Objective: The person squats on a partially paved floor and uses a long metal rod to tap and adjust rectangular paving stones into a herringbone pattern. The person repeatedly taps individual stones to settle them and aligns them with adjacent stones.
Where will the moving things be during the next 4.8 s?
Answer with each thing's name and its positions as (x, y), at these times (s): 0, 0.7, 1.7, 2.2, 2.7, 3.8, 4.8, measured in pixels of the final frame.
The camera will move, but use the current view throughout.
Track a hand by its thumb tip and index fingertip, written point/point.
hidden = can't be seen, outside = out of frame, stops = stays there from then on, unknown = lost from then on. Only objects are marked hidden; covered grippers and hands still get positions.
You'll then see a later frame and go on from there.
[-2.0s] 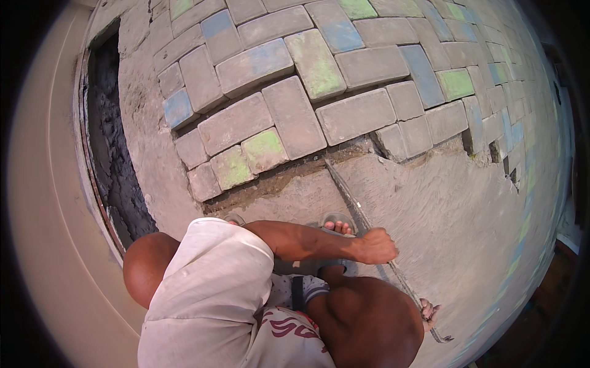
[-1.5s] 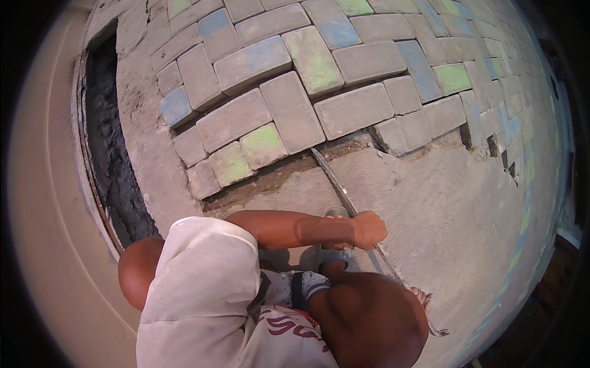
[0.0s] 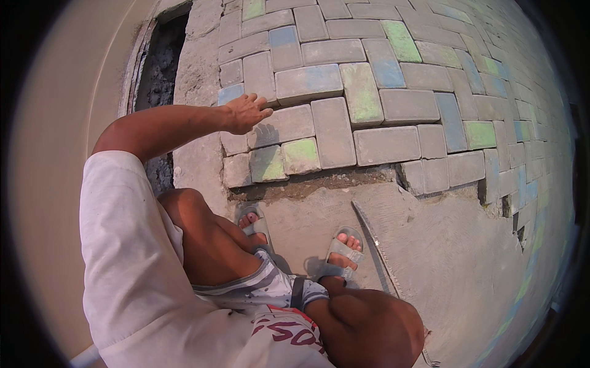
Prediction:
long metal rod: (389, 274) (397, 251) (386, 155) (400, 162) (401, 172) (386, 193) (414, 218)
left hand: (249, 130)/(269, 113) (270, 147)/(275, 124) (288, 148)/(305, 115) (289, 143)/(302, 111) (288, 141)/(294, 110) (286, 138)/(295, 106) (304, 177)/(318, 151)
right hand: (428, 329)/(422, 334) (478, 294)/(472, 299) unknown

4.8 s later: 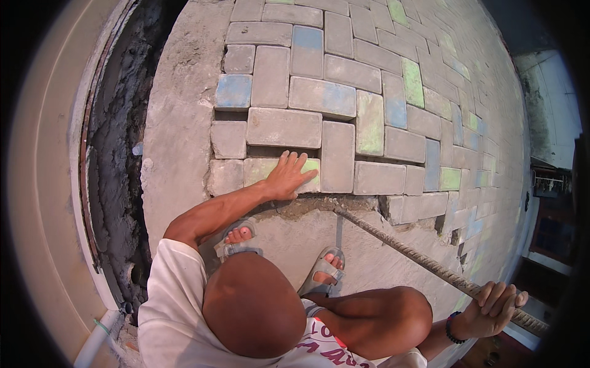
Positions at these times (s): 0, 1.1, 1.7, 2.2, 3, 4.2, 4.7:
long metal rod: (433, 266) (430, 268) (432, 267) (429, 267) (427, 272) (422, 273) (418, 270)
left hand: (294, 193)/(315, 171) (293, 196)/(316, 176) (294, 197)/(315, 177) (294, 195)/(315, 170) (296, 204)/(319, 183) (295, 187)/(316, 162) (265, 199)/(272, 163)
right hand: (513, 300)/(515, 300) (505, 309)/(508, 309) (501, 304)/(503, 304) (499, 304)/(501, 304) (497, 307)/(497, 306) (491, 308)/(493, 307) (490, 307)/(490, 306)

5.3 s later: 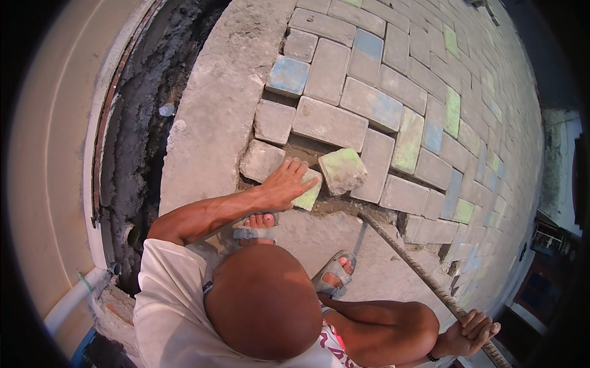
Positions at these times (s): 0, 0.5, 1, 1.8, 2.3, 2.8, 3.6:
green square paving stone: (301, 188) (302, 188) (298, 199) (307, 235) stops
left hand: (290, 202)/(317, 179) (289, 202)/(318, 180) (285, 215)/(313, 190) (331, 205)/(339, 166) (324, 178)/(352, 173) (340, 180)/(361, 173) (353, 197)/(380, 183)

